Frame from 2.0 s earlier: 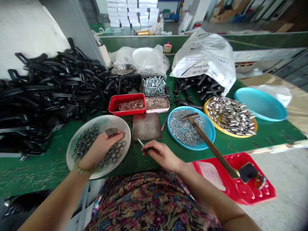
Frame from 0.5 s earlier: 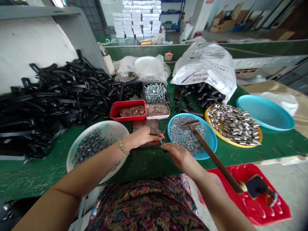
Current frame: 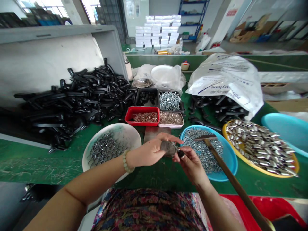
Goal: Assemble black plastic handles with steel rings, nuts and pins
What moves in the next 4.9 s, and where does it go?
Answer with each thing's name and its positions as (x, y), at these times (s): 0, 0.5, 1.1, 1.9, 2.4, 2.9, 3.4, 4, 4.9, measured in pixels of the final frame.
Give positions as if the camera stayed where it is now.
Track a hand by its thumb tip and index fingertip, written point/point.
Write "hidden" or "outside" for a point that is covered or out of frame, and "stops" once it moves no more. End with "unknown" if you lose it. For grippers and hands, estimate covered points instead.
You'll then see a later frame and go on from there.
hammer with wooden handle: (225, 167) (225, 167) (225, 167) (225, 167) (225, 167) (225, 167) (225, 167) (225, 167) (185, 139)
curved black plastic handle: hidden (110, 100) (130, 128) (152, 153) (156, 153) (150, 141) (158, 141) (160, 139) (160, 138)
small black plastic knob: (181, 154) (177, 148) (166, 148) (168, 158) (171, 160) (156, 144) (158, 145) stops
silver steel bolt: (177, 149) (172, 142) (164, 140) (166, 152) (164, 152) (152, 139) hidden hidden hidden
left hand: (169, 143)/(177, 150) (122, 106)/(120, 105) (135, 116)/(134, 110) (167, 146)/(164, 142) (169, 159)/(167, 150) (156, 145)/(155, 140) (158, 146)/(162, 139) (159, 146)/(160, 138) (159, 145)/(160, 137)
right hand: (183, 155)/(181, 151) (179, 150)/(178, 147) (170, 151)/(165, 144) (172, 162)/(167, 154) (173, 161)/(173, 153) (158, 142)/(159, 140) (149, 114)/(148, 115) (165, 134)/(164, 136) (185, 142)/(183, 137)

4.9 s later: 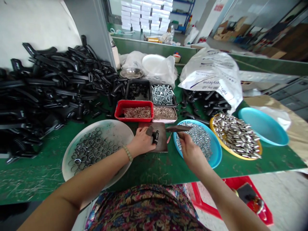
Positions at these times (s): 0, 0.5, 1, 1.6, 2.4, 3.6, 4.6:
hammer with wooden handle: (182, 137) (193, 135) (173, 134) (224, 156) stops
curved black plastic handle: (155, 136) (154, 140) (156, 137) (158, 135) (151, 143) (162, 146) (151, 162)
shiny steel coil spring: hidden hidden hidden hidden (171, 135) (168, 131) (164, 140)
small black plastic knob: (155, 142) hidden hidden (152, 123) (148, 130) hidden hidden
left hand: (154, 143)/(155, 134) (153, 144)/(158, 135) (153, 143)/(155, 133) (160, 127)/(160, 123) (161, 136)/(154, 128) (169, 139)/(169, 137) (165, 146)/(161, 145)
right hand: (181, 139)/(179, 133) (191, 139)/(190, 134) (171, 139)/(167, 133) (225, 135)/(220, 130) (176, 134)/(174, 133) (176, 125)/(171, 121) (171, 133)/(169, 146)

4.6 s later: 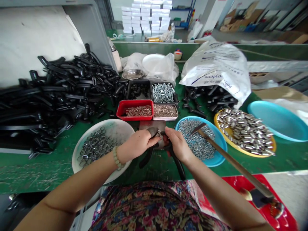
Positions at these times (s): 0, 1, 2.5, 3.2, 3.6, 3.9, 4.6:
hammer with wooden handle: (221, 151) (221, 151) (221, 151) (221, 151) (187, 132) (170, 129) (195, 125)
curved black plastic handle: (147, 155) (155, 143) (156, 139) (157, 139) (158, 139) (157, 139) (157, 135)
black plastic handle with hooked end: (178, 164) (160, 131) (160, 130) (160, 130) (159, 129) (159, 130) (160, 133)
shiny steel coil spring: (161, 135) (163, 137) (163, 136) (163, 135) (164, 134) (163, 135) (170, 131)
left hand: (161, 140)/(158, 140) (154, 136)/(156, 136) (154, 132)/(157, 124) (155, 135)/(160, 133) (154, 141)/(158, 133) (154, 141)/(157, 132) (157, 137)/(159, 136)
right hand: (167, 127)/(166, 140) (147, 108)/(147, 110) (167, 131)/(167, 133) (182, 133)/(182, 124) (188, 136)/(185, 132) (175, 135)/(173, 131) (191, 126)/(191, 122)

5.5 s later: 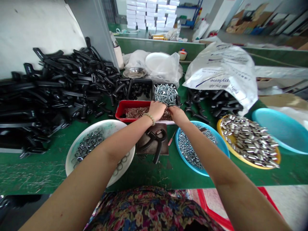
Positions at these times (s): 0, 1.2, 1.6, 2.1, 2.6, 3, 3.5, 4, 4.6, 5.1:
hammer with wooden handle: (203, 130) (203, 130) (203, 130) (203, 130) (203, 130) (191, 139) (176, 130) (184, 138) (187, 136) (186, 140)
curved black plastic handle: (147, 143) (153, 138) (152, 139) (152, 139) (151, 139) (152, 139) (152, 138) (148, 145) (148, 145) (154, 136)
left hand: (165, 107)/(163, 110) (154, 140)/(154, 140) (155, 144)/(155, 141) (154, 144)/(155, 141) (154, 144)/(154, 141) (154, 144)/(154, 140) (153, 144)/(154, 140) (152, 122)/(150, 119) (165, 106)/(164, 107) (161, 137)/(159, 137)
right hand: (170, 111)/(168, 112) (172, 124)/(168, 124) (163, 129)/(162, 130) (160, 129)/(160, 130) (183, 131)/(180, 125) (192, 146)/(191, 138) (177, 138)/(175, 132) (176, 145)/(175, 135) (186, 144)/(184, 141) (185, 148)/(182, 144)

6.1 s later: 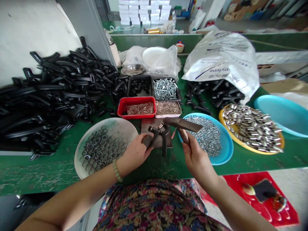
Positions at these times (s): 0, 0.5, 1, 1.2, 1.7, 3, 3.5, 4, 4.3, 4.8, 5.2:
hammer with wooden handle: (184, 135) (195, 132) (215, 147) stops
curved black plastic handle: (152, 139) (153, 139) (153, 139) (158, 138) (164, 142) hidden (46, 170) stops
black plastic handle with hooked end: (164, 142) (165, 143) (165, 137) (168, 134) (177, 145) hidden (63, 167) stops
shiny steel coil spring: (161, 127) (160, 126) (160, 126) (158, 125) (169, 122) hidden (63, 149) stops
small black plastic knob: hidden hidden hidden hidden hidden hidden hidden (154, 102) (157, 123) (155, 147) (153, 146)
silver steel bolt: hidden hidden hidden hidden hidden hidden (165, 88) (163, 117) (161, 128) (159, 144) (150, 148)
left hand: (151, 146)/(154, 134) (131, 116)/(130, 117) (129, 107)/(130, 108) (139, 111)/(138, 108) (153, 128)/(153, 124) unknown
right hand: (181, 142)/(178, 132) (193, 140)/(194, 131) (164, 141)/(169, 141) (164, 137)/(170, 137) (178, 139)/(175, 144) (162, 95)/(163, 94) (164, 92)/(165, 90) (165, 121)/(165, 117) (159, 129)/(157, 126) (158, 138)/(160, 143) (154, 146)/(152, 144)

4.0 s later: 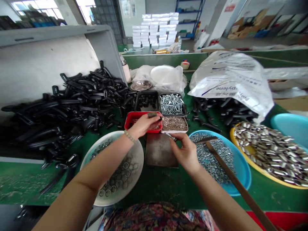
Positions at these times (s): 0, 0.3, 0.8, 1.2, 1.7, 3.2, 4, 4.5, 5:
small black plastic knob: (160, 119) (163, 142) (160, 168) (158, 166) (157, 184) (191, 182) (187, 177) (185, 168) (188, 164)
silver steel bolt: (169, 136) (167, 147) (164, 165) (155, 169) (152, 173) (185, 170) (181, 170) (179, 160) (182, 156)
left hand: (158, 117)/(160, 115) (164, 149)/(164, 139) (160, 170)/(162, 164) (126, 161)/(130, 160) (147, 162)/(147, 159) (184, 167)/(183, 161) (173, 166)/(185, 175) (124, 116)/(123, 115) unknown
right hand: (171, 141)/(171, 136) (164, 149)/(163, 145) (164, 158)/(166, 164) (159, 167)/(157, 163) (163, 188)/(153, 183) (196, 187)/(188, 178) (191, 178)/(187, 173) (187, 169)/(184, 164) (191, 167)/(189, 162)

